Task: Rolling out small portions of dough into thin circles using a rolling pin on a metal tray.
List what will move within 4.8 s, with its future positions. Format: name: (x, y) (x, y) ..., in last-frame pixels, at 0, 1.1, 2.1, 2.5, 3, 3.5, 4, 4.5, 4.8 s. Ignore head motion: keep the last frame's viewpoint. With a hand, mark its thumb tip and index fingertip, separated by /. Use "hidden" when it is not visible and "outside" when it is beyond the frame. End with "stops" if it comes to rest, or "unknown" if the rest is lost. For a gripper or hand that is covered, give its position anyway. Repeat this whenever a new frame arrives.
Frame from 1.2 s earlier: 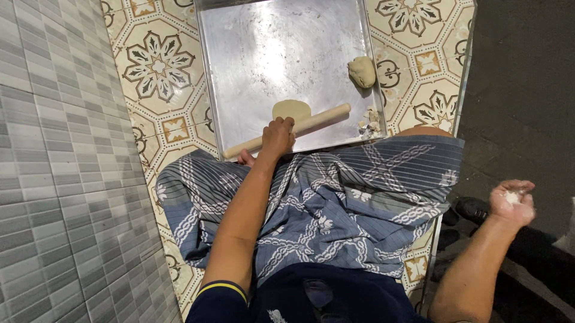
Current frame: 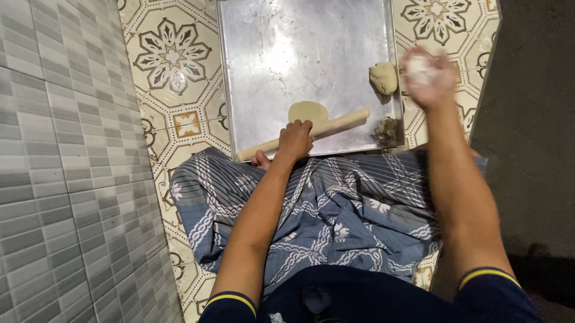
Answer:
handful of white flour: (419, 68) hidden (313, 116) stops
right hand: (445, 52)/(422, 44) (357, 77)/(351, 53) outside/(572, 240) outside outside outside outside outside outside

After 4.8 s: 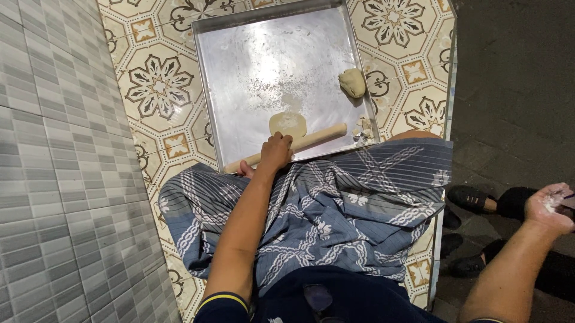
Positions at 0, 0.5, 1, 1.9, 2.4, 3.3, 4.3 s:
handful of white flour: (550, 205) (552, 202) (554, 202) (549, 197) (548, 193) (540, 184) hidden
right hand: outside outside outside outside outside (561, 180)/(560, 169) (318, 41)/(319, 32)

